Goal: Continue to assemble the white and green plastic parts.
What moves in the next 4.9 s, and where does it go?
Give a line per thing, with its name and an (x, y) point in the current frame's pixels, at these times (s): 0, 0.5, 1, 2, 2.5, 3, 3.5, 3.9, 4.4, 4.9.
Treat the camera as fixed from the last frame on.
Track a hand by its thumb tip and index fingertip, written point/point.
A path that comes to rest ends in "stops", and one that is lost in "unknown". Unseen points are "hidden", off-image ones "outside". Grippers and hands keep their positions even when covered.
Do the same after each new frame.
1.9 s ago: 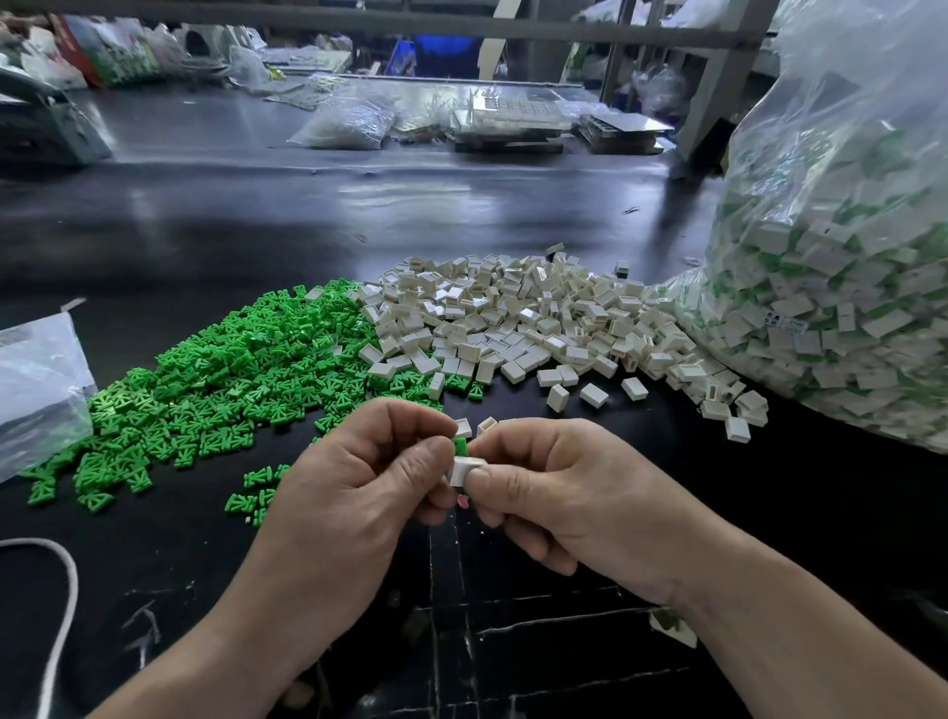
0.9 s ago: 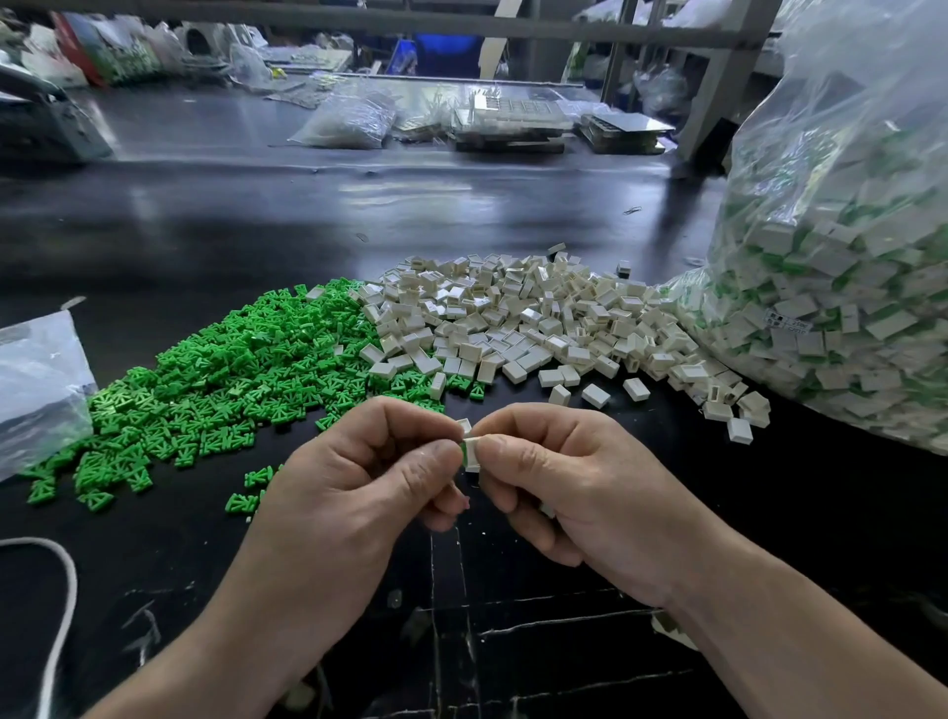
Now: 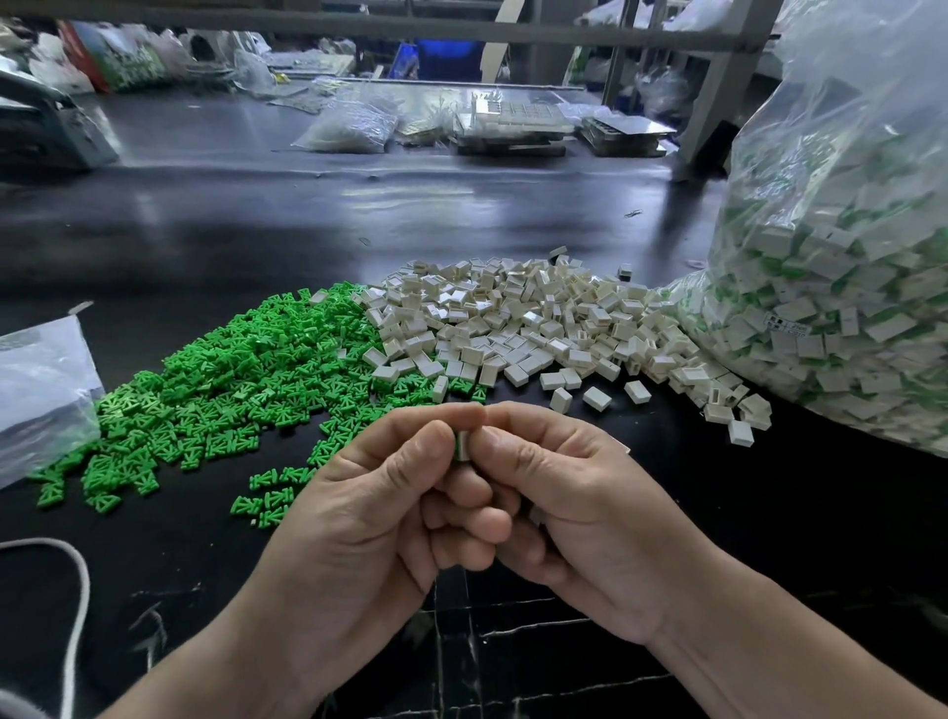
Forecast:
white plastic housing: (480, 471) (480, 471) (480, 471) (480, 471) (491, 503) (480, 495) (492, 470) (497, 450) (464, 449) hidden
green plastic insert: hidden hidden hidden hidden hidden hidden (448, 453) (453, 449) (454, 446) (458, 477)
handful of assembled white and green parts: (536, 516) (537, 517) (534, 519) hidden hidden hidden (535, 499) (546, 491) hidden hidden
left hand: (461, 448)/(489, 419) (459, 442)/(488, 408) (461, 438)/(488, 412) (434, 519)/(424, 486) (432, 525)/(433, 500) (453, 512)/(435, 512) (442, 464)/(460, 450) (443, 457)/(445, 449) (443, 452)/(455, 455) (449, 473)/(464, 494)
right hand: (471, 438)/(443, 454) (474, 433)/(450, 460) (473, 431)/(447, 459) (467, 468)/(477, 455) (480, 499)/(501, 496) (441, 516)/(469, 490) (493, 467)/(467, 460) (486, 455)/(480, 459) (466, 444)/(473, 468) (462, 479)/(480, 512)

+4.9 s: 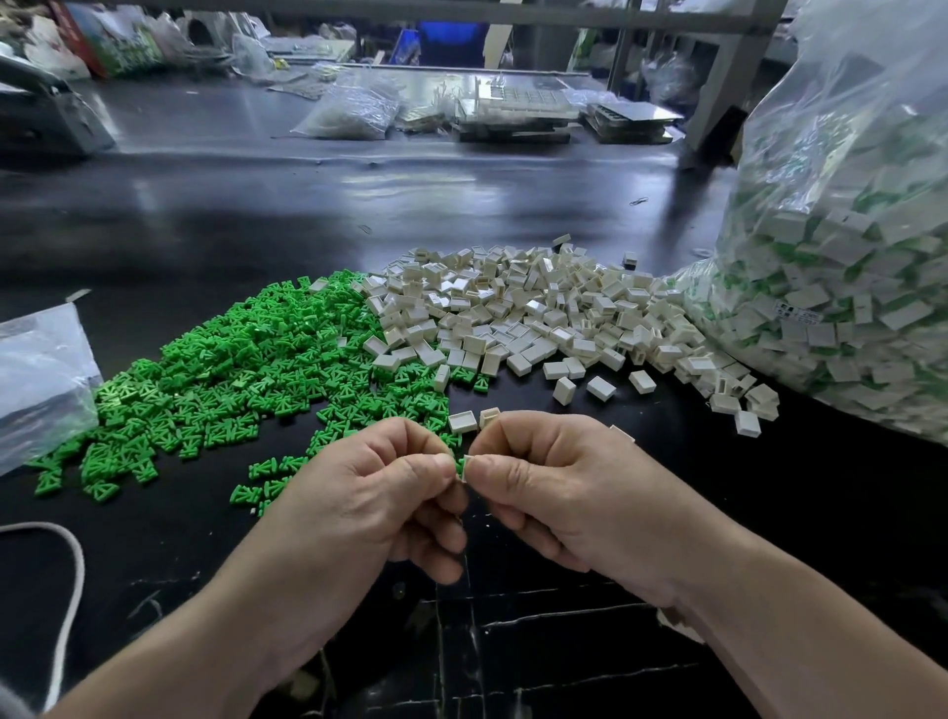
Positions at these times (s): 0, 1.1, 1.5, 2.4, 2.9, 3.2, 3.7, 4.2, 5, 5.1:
green plastic insert: (459, 467) (469, 451) (473, 444) hidden hidden hidden hidden hidden hidden hidden
white plastic housing: hidden (515, 443) (515, 443) (515, 443) (512, 449) (510, 453) (509, 442) (491, 444) (475, 436) (471, 441)
green plastic insert: hidden hidden hidden hidden (438, 491) (446, 491) (468, 441) (471, 438) (461, 438) (462, 440)
handful of assembled white and green parts: hidden hidden (539, 485) hidden hidden (564, 478) (561, 472) (541, 485) (539, 490) (533, 492)
left hand: (450, 462)/(466, 484) (388, 370)/(462, 478) (474, 469)/(488, 433) (433, 494)/(419, 463) (437, 522)/(425, 504) (446, 501)/(437, 501) (467, 465)/(476, 433) (459, 450)/(479, 431) (458, 454)/(467, 437) (462, 462)/(468, 438)
right hand: (464, 469)/(482, 502) (378, 543)/(395, 585) (482, 440)/(485, 459) (492, 449)/(500, 424) (502, 454)/(519, 455) (507, 448)/(473, 441) (502, 437)/(483, 414) (477, 432)/(472, 454) (478, 429)/(463, 451) (472, 429)/(460, 452)

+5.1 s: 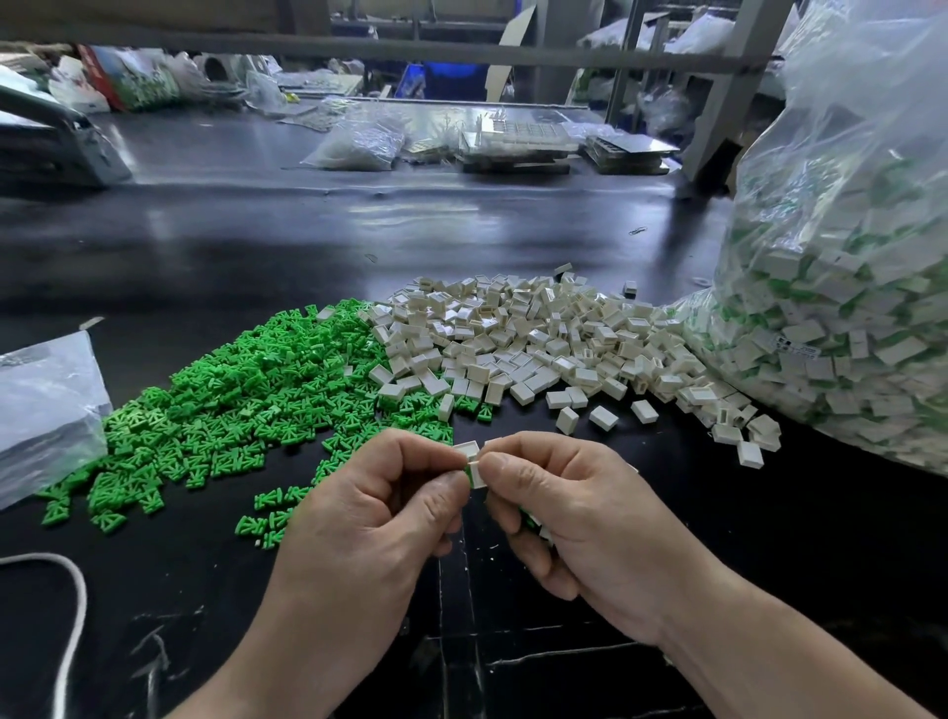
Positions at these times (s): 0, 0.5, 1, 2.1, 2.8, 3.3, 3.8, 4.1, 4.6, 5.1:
white plastic housing: (519, 453) (519, 453) (519, 453) (519, 453) (519, 453) (519, 453) (526, 470) (523, 466) (516, 457) (502, 470)
green plastic insert: hidden hidden hidden hidden hidden hidden (451, 511) (456, 518) (463, 497) (473, 470)
handful of assembled white and green parts: (538, 526) (538, 533) hidden hidden (587, 454) hidden hidden hidden (571, 496) (564, 511)
left hand: (468, 497)/(474, 472) (471, 448)/(502, 450) (459, 453)/(495, 447) (478, 466)/(489, 446) (446, 500)/(443, 481) (449, 530)/(440, 478) (455, 543)/(450, 519) (456, 538)/(468, 514) (472, 499)/(478, 487) (456, 475)/(465, 461)
right hand: (477, 462)/(465, 485) (481, 463)/(443, 484) (472, 456)/(433, 478) (462, 453)/(462, 517) (555, 392)/(563, 413) (528, 397)/(550, 430) (498, 465)/(515, 449) (501, 460)/(513, 452) (518, 457)/(486, 440) (506, 470)/(471, 446)

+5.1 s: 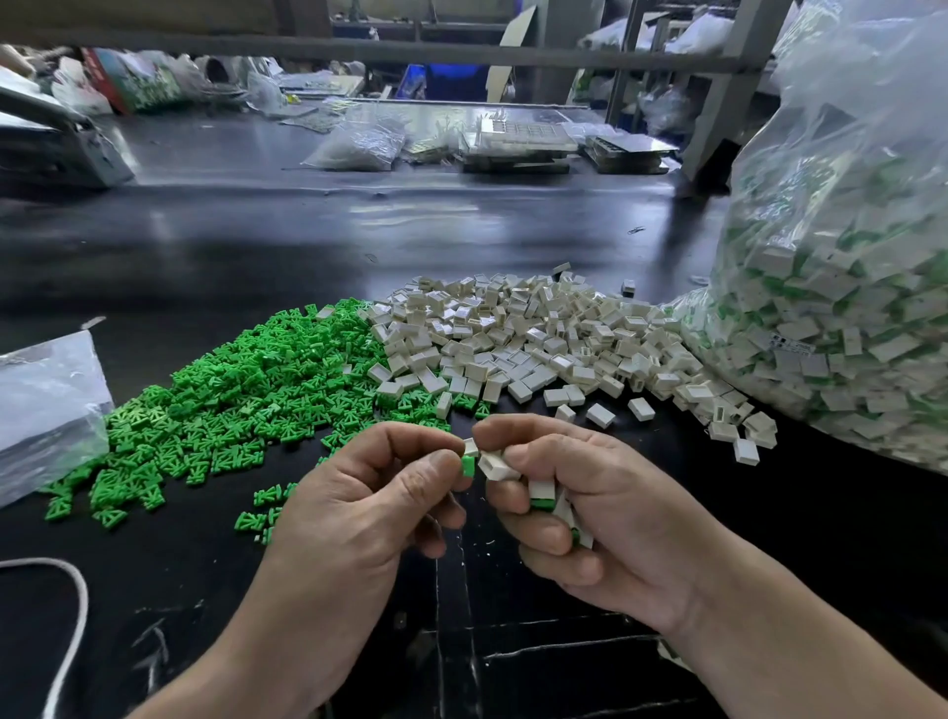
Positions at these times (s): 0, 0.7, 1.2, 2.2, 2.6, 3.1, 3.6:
white plastic housing: (496, 465) (474, 467) (476, 469) hidden hidden hidden hidden
handful of assembled white and green parts: (557, 506) (527, 515) hidden hidden (518, 534) (520, 524) (526, 525)
left hand: (451, 470)/(460, 457) (450, 472)/(453, 460) (451, 456)/(460, 462) (475, 487)/(501, 456) (482, 503)/(492, 454) (476, 467)/(485, 445) (481, 492)/(474, 469)
right hand: (501, 465)/(466, 442) (478, 449)/(479, 495) (482, 448)/(477, 497) (466, 462)/(422, 485) (468, 450)/(428, 469) (470, 433)/(475, 501) (469, 447)/(472, 501)

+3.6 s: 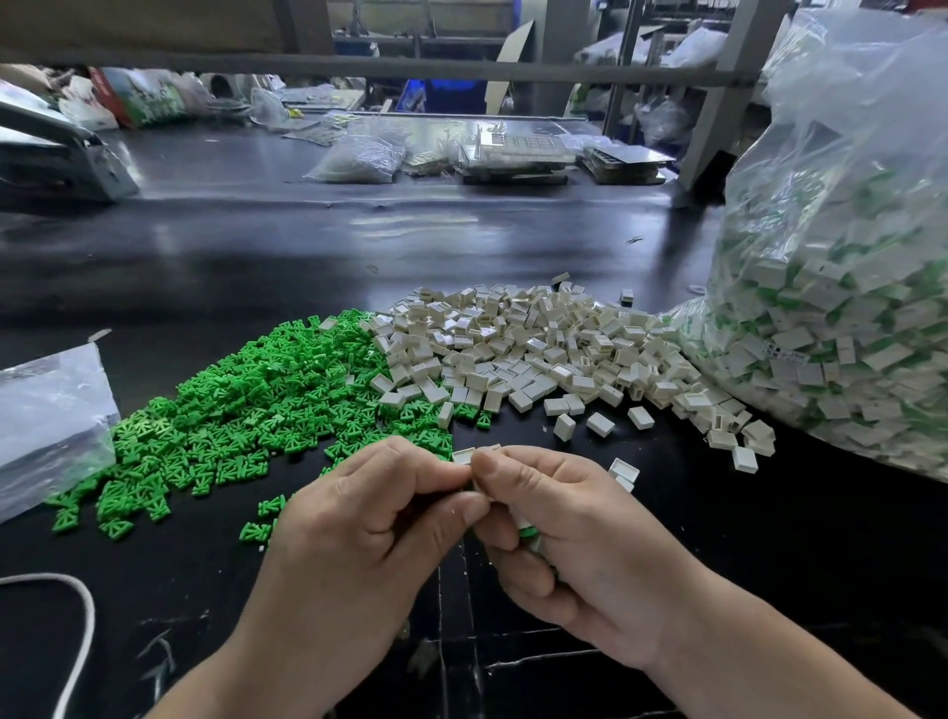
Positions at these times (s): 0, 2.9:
left hand: (483, 502)/(476, 478) (512, 546)/(512, 536)
right hand: (472, 457)/(474, 510) (904, 5)/(879, 24)

